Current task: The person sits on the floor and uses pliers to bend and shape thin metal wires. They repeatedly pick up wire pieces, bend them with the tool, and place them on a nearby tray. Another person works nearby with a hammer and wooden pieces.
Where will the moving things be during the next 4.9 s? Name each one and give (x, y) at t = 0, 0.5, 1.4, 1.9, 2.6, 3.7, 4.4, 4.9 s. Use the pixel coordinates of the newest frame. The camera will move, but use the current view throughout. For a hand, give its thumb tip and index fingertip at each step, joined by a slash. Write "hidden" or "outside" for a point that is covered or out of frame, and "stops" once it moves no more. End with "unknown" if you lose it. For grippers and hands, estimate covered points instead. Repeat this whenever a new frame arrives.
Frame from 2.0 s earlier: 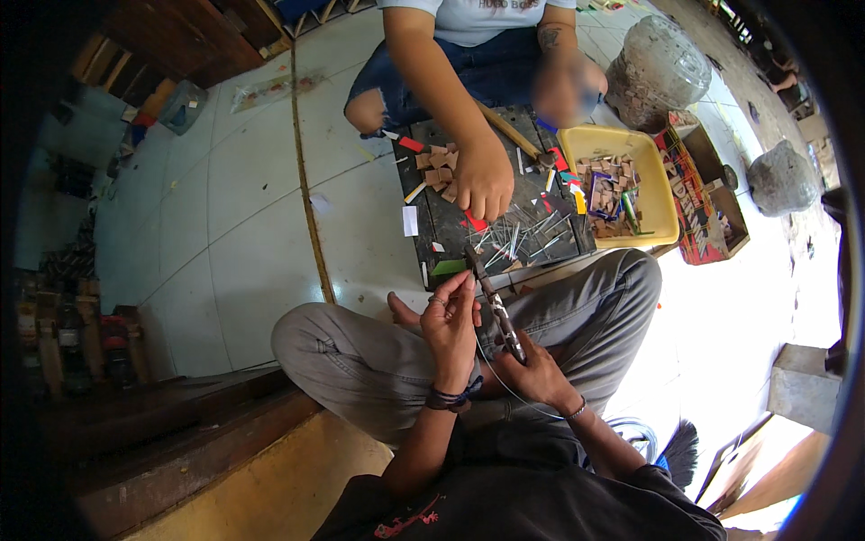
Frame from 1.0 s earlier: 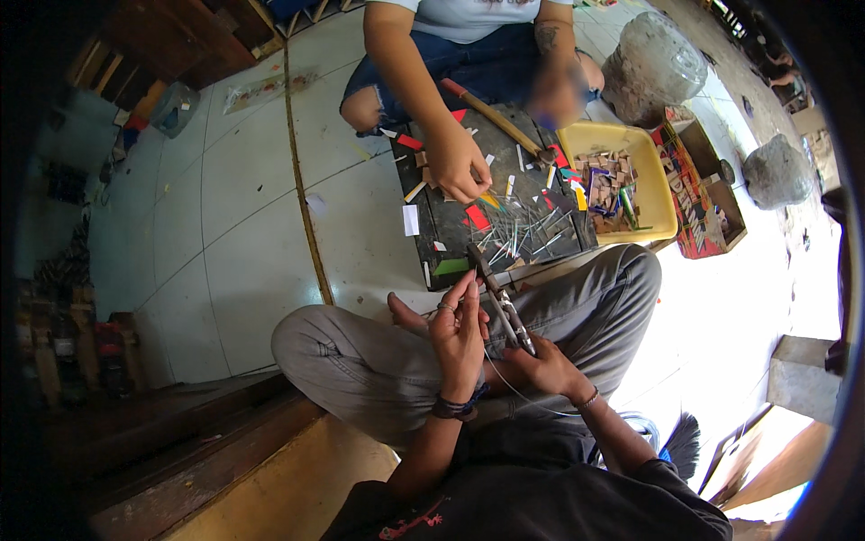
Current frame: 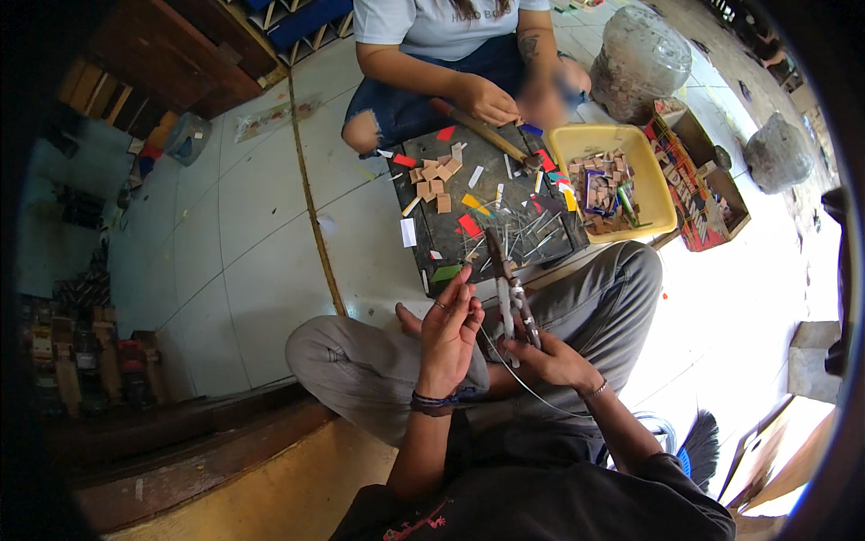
white-handled pliers: (510, 288) (530, 287) (532, 284) (526, 286) (522, 287) (531, 283) (529, 289) (528, 289)
long thin metal wire: (503, 361) (489, 330) (486, 335) (483, 337) (482, 340) (490, 330) (485, 336) (482, 329)
left hand: (463, 293)/(464, 269) (446, 287)/(441, 268) (454, 300)/(449, 273) (444, 289)/(443, 263) (419, 275)/(424, 258) (470, 306)/(467, 284) (452, 293)/(447, 272) (453, 297)/(444, 277)

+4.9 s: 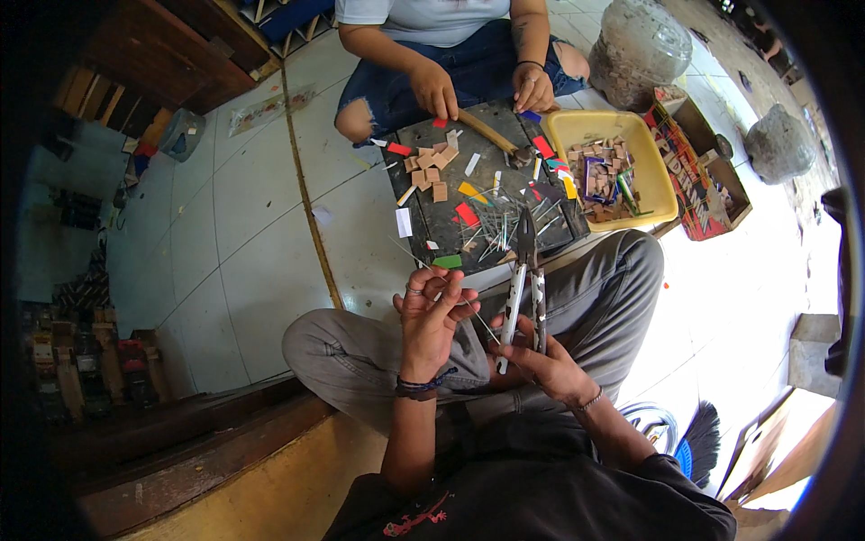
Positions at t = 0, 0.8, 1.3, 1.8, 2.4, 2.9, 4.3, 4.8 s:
white-handled pliers: (527, 279) (514, 287) (496, 304) (498, 294) (499, 292) (501, 290) (500, 297) (499, 299)
long thin metal wire: (481, 321) (475, 366) (478, 374) (483, 380) (485, 383) (483, 382) (487, 377) (500, 377)
left hand: (451, 288)/(441, 267) (450, 300)/(456, 280) (459, 302)/(459, 278) (467, 300)/(465, 277) (464, 299)/(463, 277) (465, 301)/(466, 278) (462, 315)/(477, 322) (471, 311)/(468, 289)
right hand: (506, 350)/(497, 325) (511, 343)/(516, 301) (506, 359)/(507, 306) (507, 350)/(507, 294) (509, 345)/(516, 304) (513, 347)/(514, 331) (512, 350)/(521, 313) (513, 353)/(520, 307)

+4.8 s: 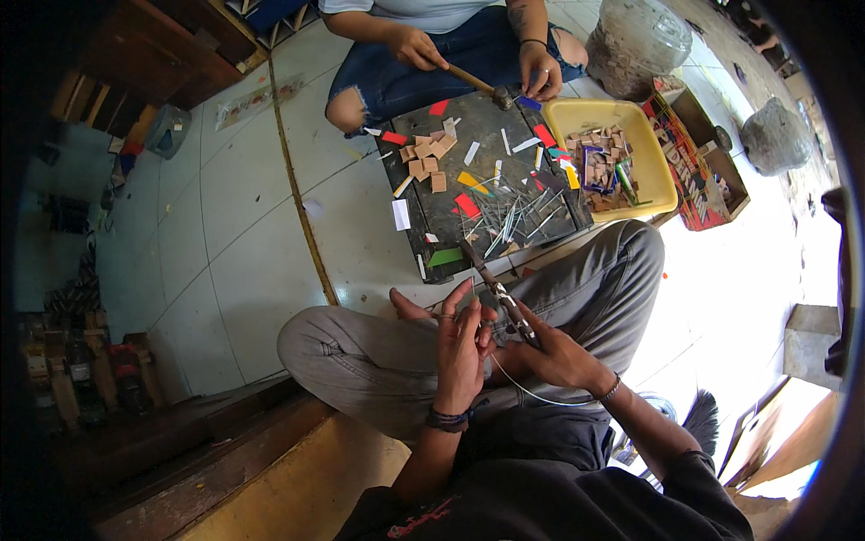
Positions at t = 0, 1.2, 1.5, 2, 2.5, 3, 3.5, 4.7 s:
left hand: (473, 305)/(468, 282) (469, 300)/(467, 277) (470, 301)/(467, 276) (469, 303)/(468, 280) (464, 300)/(479, 301) (463, 287)/(477, 289) (467, 296)/(470, 285) (470, 301)/(465, 281)
right hand: (516, 347)/(521, 300) (520, 345)/(526, 329) (519, 338)/(530, 334) (511, 337)/(521, 325) (513, 350)/(519, 305) (510, 352)/(516, 307) (510, 347)/(513, 315) (512, 354)/(520, 307)

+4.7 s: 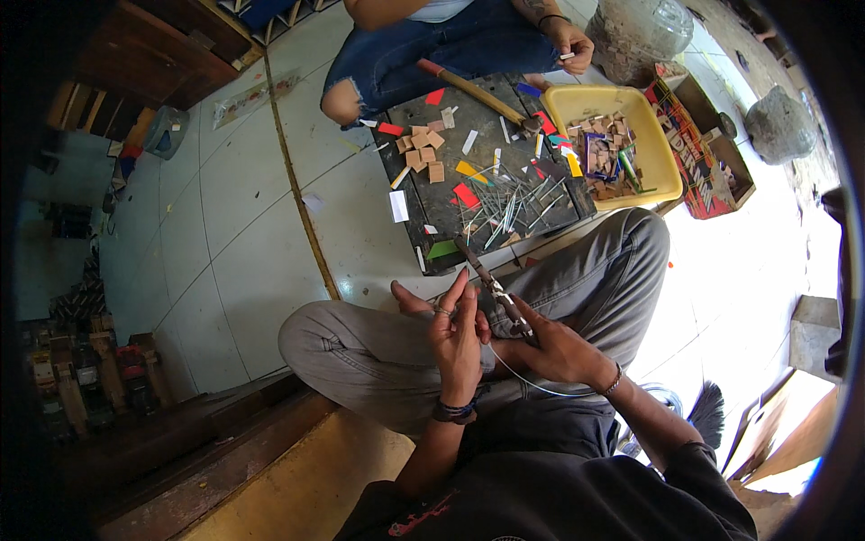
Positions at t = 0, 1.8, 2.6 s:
white-handled pliers: (497, 289) (521, 319) (526, 312)
long thin metal wire: (514, 372) (482, 353) (484, 344)
left hand: (471, 293)/(466, 273) (438, 282)/(455, 263) (427, 293)/(424, 252)
right hand: (514, 346)/(522, 298) (519, 388)/(517, 375) (514, 376)/(502, 374)

